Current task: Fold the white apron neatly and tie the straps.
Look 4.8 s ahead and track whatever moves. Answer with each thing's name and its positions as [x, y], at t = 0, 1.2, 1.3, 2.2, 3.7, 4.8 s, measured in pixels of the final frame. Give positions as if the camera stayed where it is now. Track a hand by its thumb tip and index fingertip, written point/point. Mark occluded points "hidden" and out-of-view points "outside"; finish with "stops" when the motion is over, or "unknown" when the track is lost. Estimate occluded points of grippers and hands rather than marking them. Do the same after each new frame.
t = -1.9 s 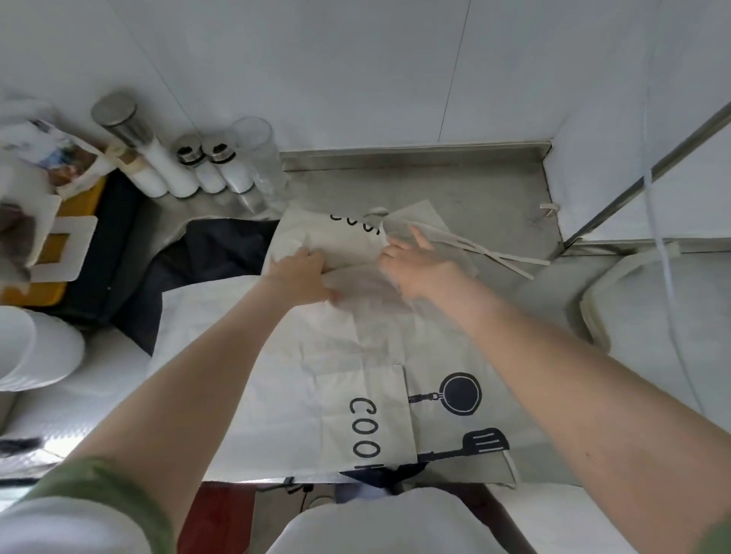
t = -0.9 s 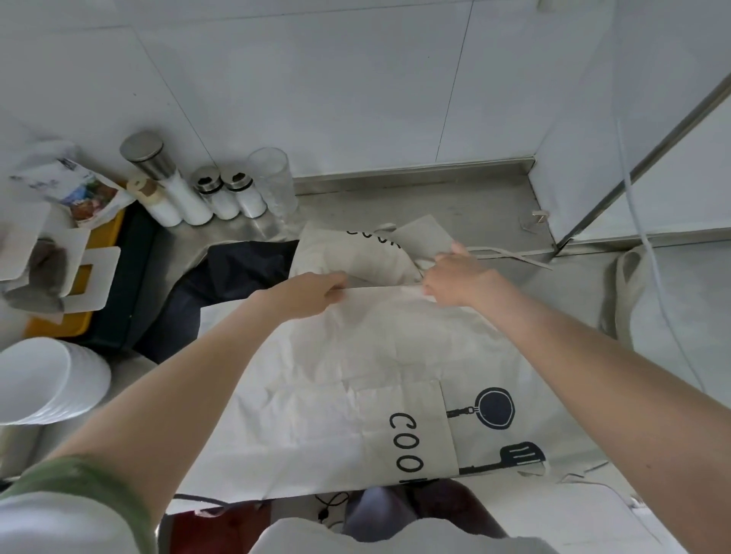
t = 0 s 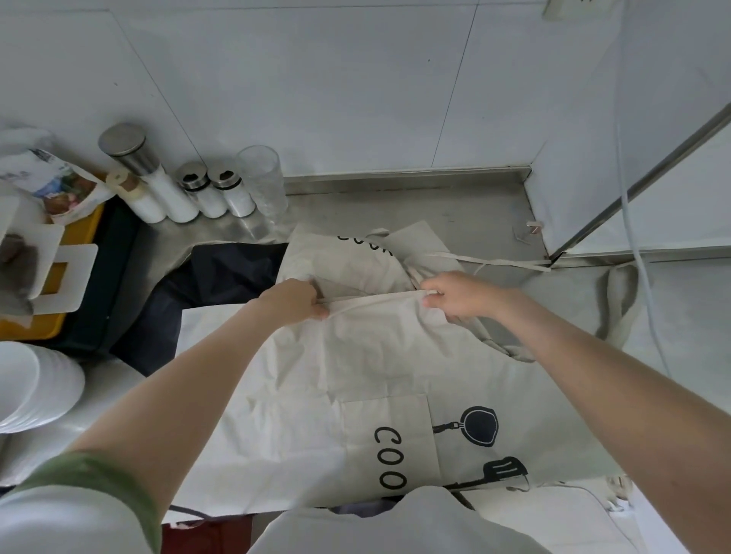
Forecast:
white printed apron: [377, 400] [370, 404] [369, 403] [390, 394] [381, 440] [373, 340]
left hand: [325, 311]/[309, 312] [307, 344]/[301, 329] [298, 347]/[284, 333] [274, 332]/[259, 329] [264, 344]/[243, 384] [266, 287]/[232, 269]
right hand: [426, 301]/[439, 305] [402, 302]/[384, 304] [390, 323]/[377, 297] [451, 314]/[436, 294] [397, 362]/[350, 355] [445, 287]/[426, 271]

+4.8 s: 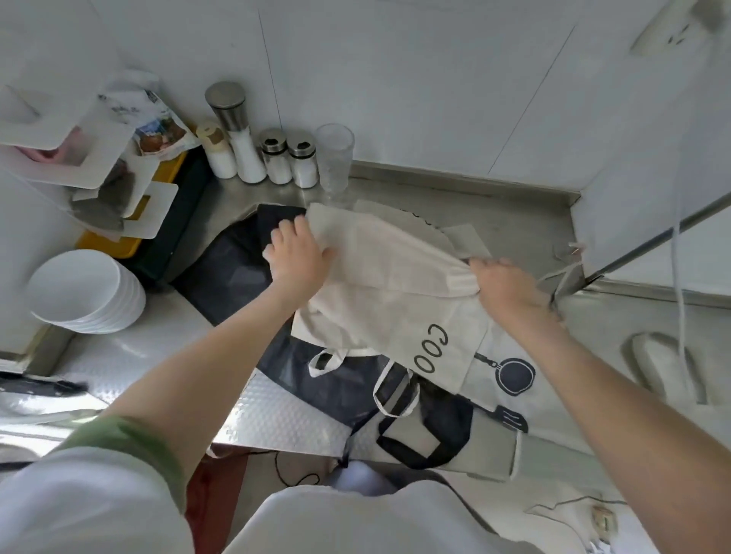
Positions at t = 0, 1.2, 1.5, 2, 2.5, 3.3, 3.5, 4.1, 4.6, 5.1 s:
white printed apron: [417, 314] [361, 324] [362, 321] [341, 334] [361, 351] [355, 339] [366, 349] [357, 358] [354, 360] [362, 358]
left hand: [329, 247]/[301, 225] [237, 254]/[221, 281] [244, 277]/[245, 280] [213, 311]/[191, 259] [345, 308]/[333, 292] [371, 346]/[383, 296] [365, 378]/[390, 310] [317, 388]/[385, 336] [426, 363]/[410, 339] [462, 348]/[482, 347]
right hand: [493, 278]/[475, 261] [386, 353]/[368, 342] [406, 347]/[386, 303] [388, 346]/[372, 318] [445, 333]/[439, 315] [411, 363]/[427, 307] [411, 384]/[416, 326] [421, 370]/[418, 377] [516, 405]/[521, 414] [571, 386]/[573, 392]

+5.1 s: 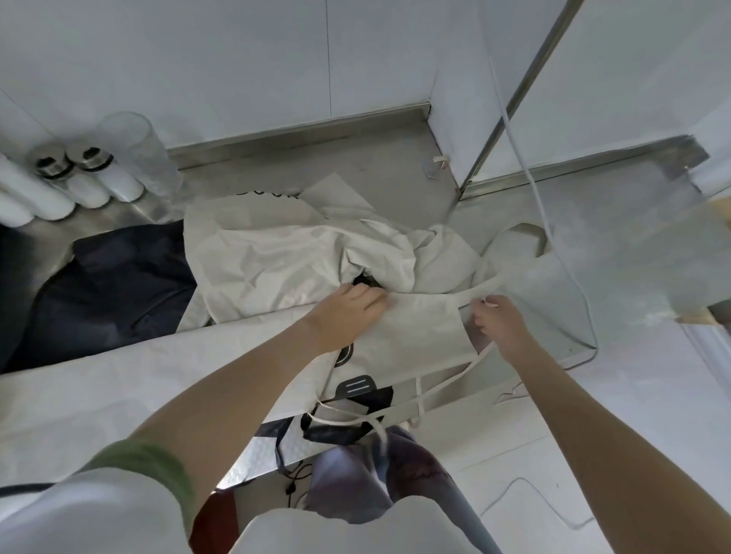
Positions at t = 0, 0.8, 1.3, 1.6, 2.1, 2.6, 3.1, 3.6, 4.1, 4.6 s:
white printed apron: [263, 366] [272, 370] [278, 369] [280, 363] [282, 365] [273, 360] [261, 360] [270, 353] [278, 347] [289, 342]
left hand: [357, 312]/[379, 301] [386, 306]/[373, 312] [400, 293]/[389, 301] [395, 286]/[396, 290] [389, 286]/[384, 295] [357, 209]/[393, 258] [381, 288]/[384, 289] [413, 340]/[414, 270] [370, 338]/[416, 300] [386, 318]/[409, 286]
right hand: [470, 303]/[475, 307] [415, 297]/[424, 252] [426, 292]/[429, 292] [454, 276]/[460, 300] [461, 231]/[462, 231] [409, 295]/[404, 272] [433, 291]/[432, 262] [461, 290]/[470, 297] [456, 292]/[464, 301] [460, 282]/[443, 282]

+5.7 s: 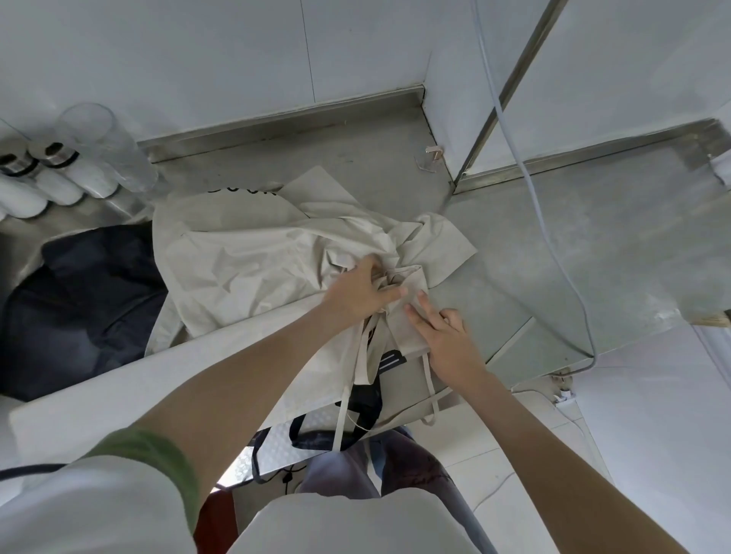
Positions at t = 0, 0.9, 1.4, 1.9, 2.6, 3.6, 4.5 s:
white printed apron: [240, 366] [243, 367] [240, 369] [241, 380] [238, 384] [236, 373] [205, 390]
left hand: [404, 287]/[382, 274] [353, 353]/[365, 355] [358, 324]/[364, 314] [311, 309]/[300, 325] [290, 325]/[310, 308] [366, 332]/[380, 308] [329, 318]/[318, 298]
right hand: [439, 352]/[408, 308] [424, 332]/[432, 287] [429, 333]/[434, 300] [431, 331]/[442, 313] [413, 342]/[393, 287] [430, 326]/[433, 325] [349, 353]/[355, 306]

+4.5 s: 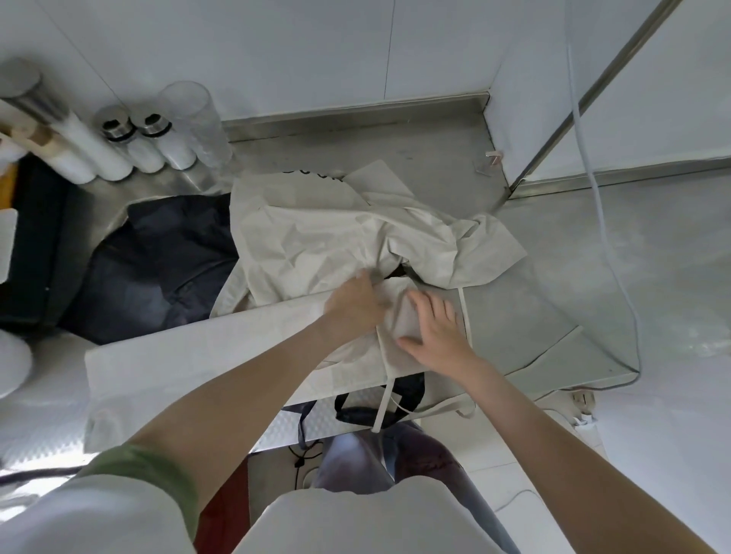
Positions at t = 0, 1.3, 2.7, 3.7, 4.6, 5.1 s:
white printed apron: [263, 354] [273, 353] [278, 354] [315, 338] [310, 348] [329, 335]
left hand: [383, 302]/[373, 282] [365, 308]/[382, 279] [350, 285]/[357, 304] [384, 289]/[382, 304] [371, 316]/[358, 327] [366, 323]/[376, 302]
right hand: [398, 338]/[407, 294] [395, 317]/[405, 313] [377, 330]/[387, 314] [406, 285]/[408, 276] [369, 316]/[392, 306] [375, 314]/[374, 300]

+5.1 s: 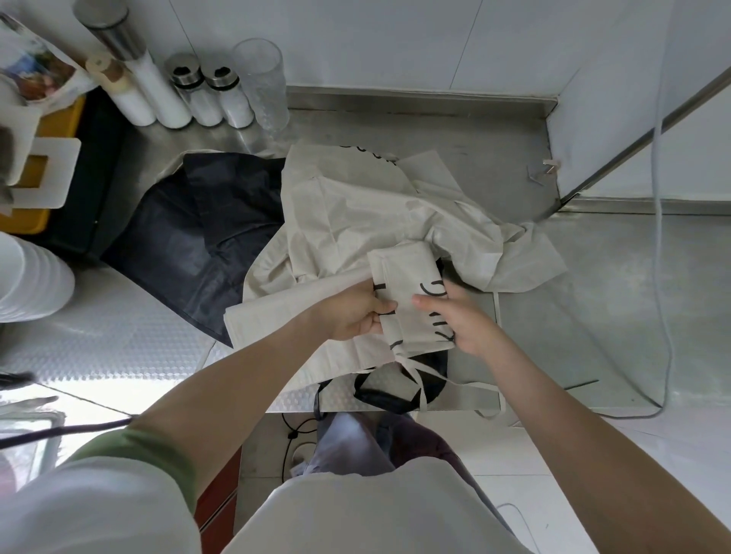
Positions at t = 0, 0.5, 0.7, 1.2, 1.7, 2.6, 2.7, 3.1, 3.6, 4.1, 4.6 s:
white printed apron: [360, 314] [363, 297] [354, 305] [341, 316] [356, 306] [372, 275] [376, 277] [377, 246] [391, 222] [386, 236] [405, 197]
left hand: [399, 309]/[411, 290] [411, 316]/[408, 292] [414, 273]/[397, 278] [348, 283]/[346, 295] [371, 274]/[347, 283] [391, 232]/[394, 239] [378, 252]/[383, 250] [371, 223]/[370, 237] [389, 212]/[380, 210] [384, 212]/[375, 229] [383, 160]/[383, 179]
right hand: [409, 302]/[410, 288] [419, 279]/[416, 258] [421, 260]/[387, 258] [368, 300]/[379, 288] [373, 299]/[364, 285] [382, 262]/[372, 227] [386, 259]/[382, 231] [383, 231]/[372, 234] [410, 197]/[387, 200] [415, 185]/[420, 189] [442, 165]/[426, 169]

